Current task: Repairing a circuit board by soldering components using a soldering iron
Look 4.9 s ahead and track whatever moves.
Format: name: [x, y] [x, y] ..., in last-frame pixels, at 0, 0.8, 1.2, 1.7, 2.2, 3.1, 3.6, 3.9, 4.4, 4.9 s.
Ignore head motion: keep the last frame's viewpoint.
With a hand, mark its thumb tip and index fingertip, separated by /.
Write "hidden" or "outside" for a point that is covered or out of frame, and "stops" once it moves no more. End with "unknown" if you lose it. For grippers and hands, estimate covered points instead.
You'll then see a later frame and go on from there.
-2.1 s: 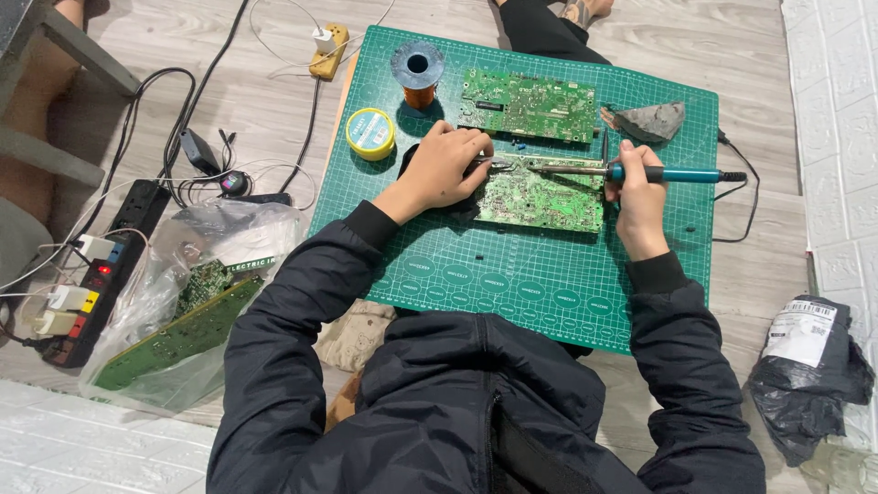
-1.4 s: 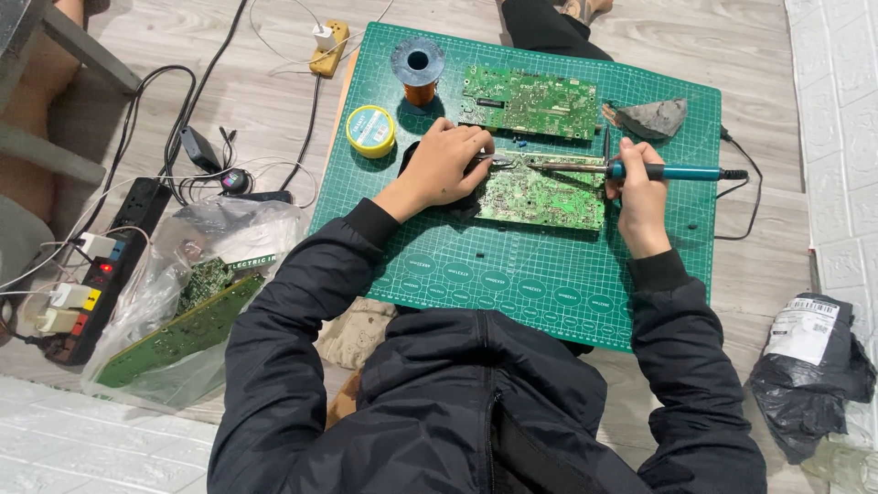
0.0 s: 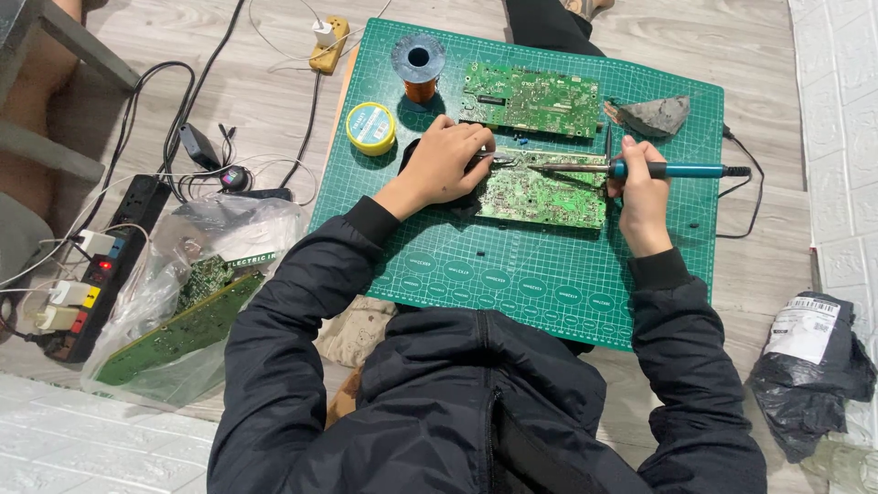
curved metal tweezers: [491, 155] [495, 134] [487, 155] [497, 139] stops
left hand: [491, 158]/[484, 152] [490, 139]/[500, 121] [479, 153]/[499, 126] [474, 159]/[496, 130] [474, 158]/[494, 134] [476, 158]/[492, 138] stops

